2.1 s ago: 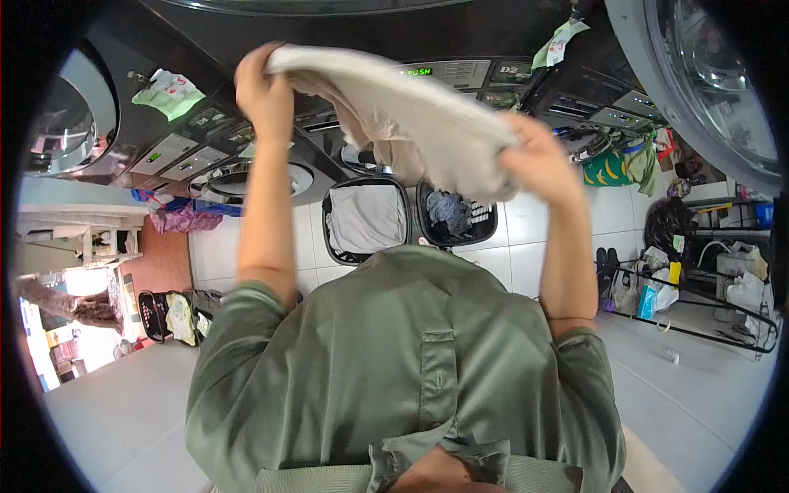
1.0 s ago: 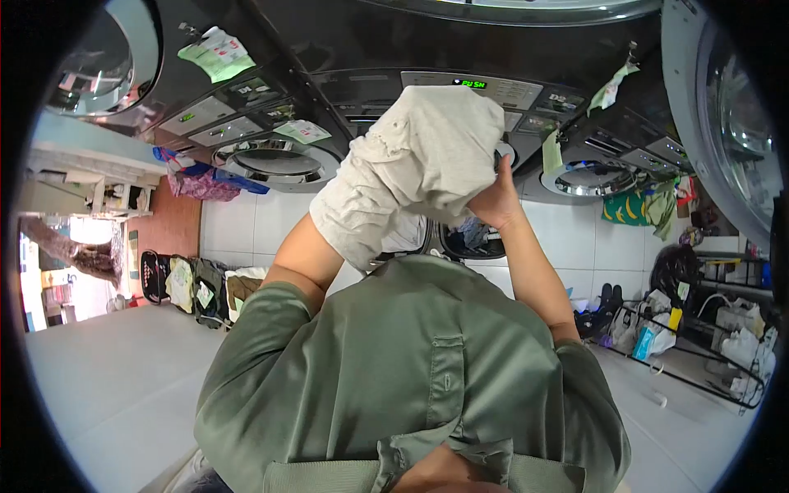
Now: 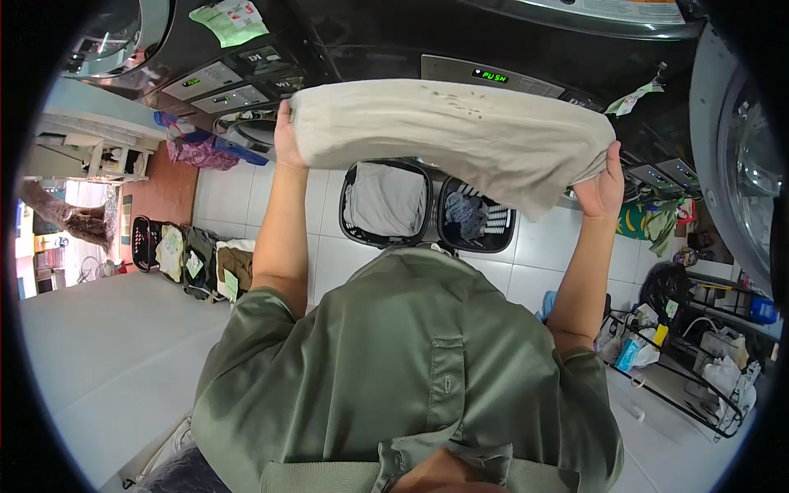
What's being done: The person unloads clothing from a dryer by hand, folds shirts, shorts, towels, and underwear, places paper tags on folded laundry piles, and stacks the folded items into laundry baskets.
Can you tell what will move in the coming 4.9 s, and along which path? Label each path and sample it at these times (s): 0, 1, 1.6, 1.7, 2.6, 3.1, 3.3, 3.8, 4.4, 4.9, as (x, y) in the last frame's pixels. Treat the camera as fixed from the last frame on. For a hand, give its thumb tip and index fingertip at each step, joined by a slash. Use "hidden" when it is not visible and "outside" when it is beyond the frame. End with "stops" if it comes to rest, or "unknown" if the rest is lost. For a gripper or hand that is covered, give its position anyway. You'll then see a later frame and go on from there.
beige garment: (454, 133) (431, 250) (389, 199) stops
black shorts: hidden hidden hidden hidden (579, 119) (496, 130) (468, 126) (386, 102) (368, 193) (380, 197)
left hand: (279, 104)/(319, 90) (372, 216)/(385, 234) (332, 215)/(322, 211) (334, 231)/(322, 225) (507, 20)/(510, 18) (493, 59)/(494, 79) (478, 70)/(484, 76) (346, 63)/(359, 65) (309, 189)/(312, 188) (349, 117)/(342, 108)
right hand: (617, 145)/(589, 123) (485, 222)/(466, 235) (391, 49)/(385, 28) unknown

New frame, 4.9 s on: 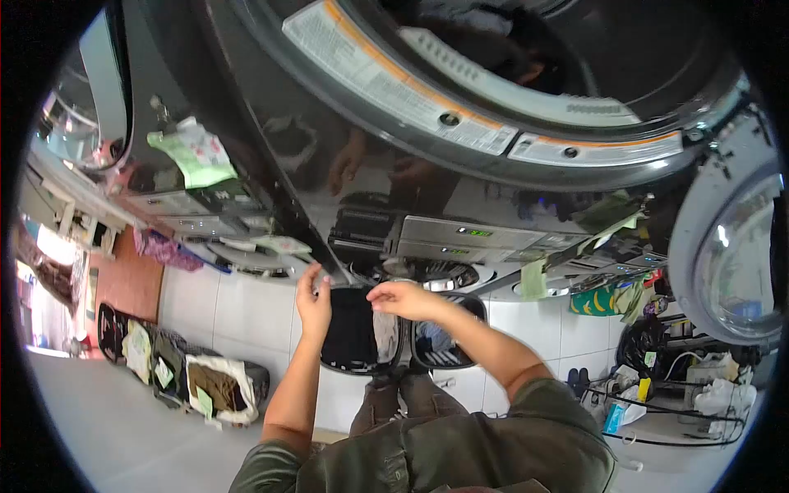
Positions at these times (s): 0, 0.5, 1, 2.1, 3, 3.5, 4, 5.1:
black underwear with white label: hidden (530, 27) (656, 59) (487, 355) (603, 416) (588, 395) (654, 370) (704, 426)
left hand: (328, 278)/(318, 265) (410, 106)/(382, 69) (463, 134)/(401, 67) (458, 310)/(463, 284) (591, 409)/(593, 396) (594, 390)/(599, 387) (657, 362)/(662, 361) (717, 430)/(714, 431)
right hand: (377, 308)/(373, 299) (545, 60)/(541, 58) unknown

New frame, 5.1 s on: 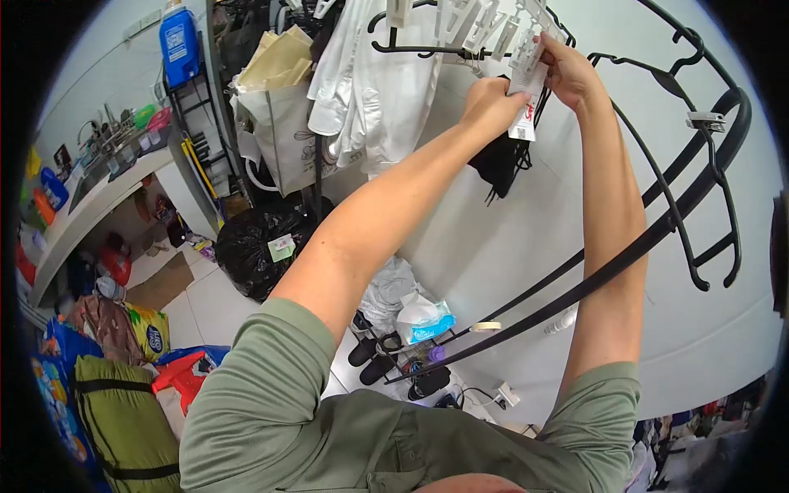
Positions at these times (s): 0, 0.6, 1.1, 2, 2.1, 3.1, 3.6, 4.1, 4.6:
black underwear with white label: (497, 160) (377, 332) (538, 440) (616, 476) (620, 471) outside hidden outside outside
white paper tag with red writing: (526, 105) (433, 335) (531, 453) outside outside outside hidden outside outside
left hand: (530, 98)/(514, 98) (407, 328)/(400, 314) (519, 447)/(516, 444) (601, 472)/(601, 474) (603, 472)/(603, 474) outside unknown
right hand: (543, 33)/(528, 40) (563, 162)/(545, 155) (537, 477)/(528, 475) outside outside outside unknown

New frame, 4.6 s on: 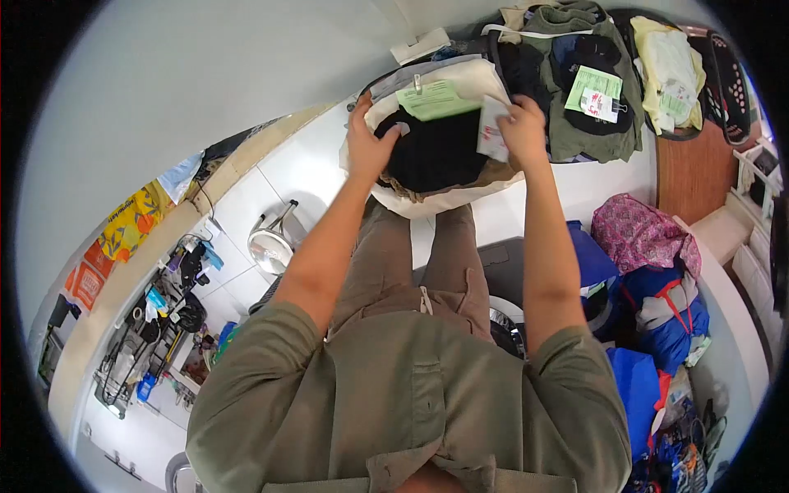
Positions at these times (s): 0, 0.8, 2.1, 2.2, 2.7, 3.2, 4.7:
black underwear with white label: (438, 150) (413, 162) stops
white paper tag with red writing: (494, 128) (460, 160) (428, 128) (426, 129) (423, 127) (423, 127) hidden
left hand: (401, 131)/(372, 106) (377, 101)/(380, 100) (413, 100)/(408, 98) (412, 101)/(406, 99) (325, 204)/(306, 195) (347, 309)/(347, 307) (280, 314)/(283, 314)
right hand: (502, 116)/(508, 107) (459, 135)/(457, 128) (413, 87)/(421, 83) (411, 91)/(417, 84) (408, 158)/(403, 128) (353, 221)/(344, 194) (260, 254)/(259, 248)

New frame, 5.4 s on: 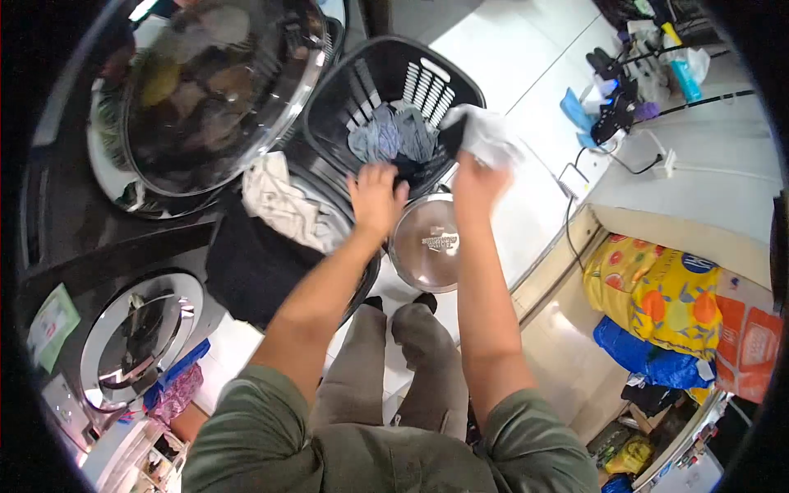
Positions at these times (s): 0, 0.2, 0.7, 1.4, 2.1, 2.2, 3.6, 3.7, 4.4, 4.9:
left hand: (404, 185)/(393, 170) (367, 335)/(361, 312) unknown
right hand: (465, 146)/(465, 143) (406, 215)/(416, 180) unknown

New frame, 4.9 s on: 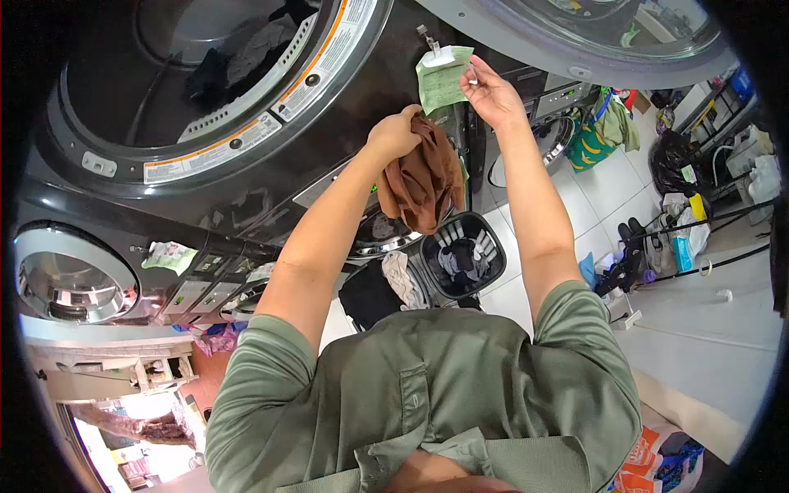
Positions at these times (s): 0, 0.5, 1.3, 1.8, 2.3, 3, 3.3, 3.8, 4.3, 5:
brown garment: (422, 175) (429, 202) (433, 235) (479, 217) (475, 212) (423, 313) (421, 333) (362, 303) (404, 357) (361, 309)
left hand: (414, 138)/(415, 109) (409, 149)/(405, 138) (407, 216)/(400, 180) (321, 256)/(314, 231) (389, 263)/(390, 247) (342, 330)/(374, 324) (347, 338)/(355, 339) (316, 342)/(324, 345) (395, 380)/(391, 373) (324, 314)/(334, 314)
right hand: (477, 68)/(471, 58) (424, 166)/(426, 126) (393, 214)/(390, 189) (482, 173)/(475, 158) (497, 165)/(488, 155) (504, 289)/(480, 310) (463, 288)/(469, 290) (424, 273)/(428, 274) (431, 318)/(442, 319) (327, 335)/(333, 324)

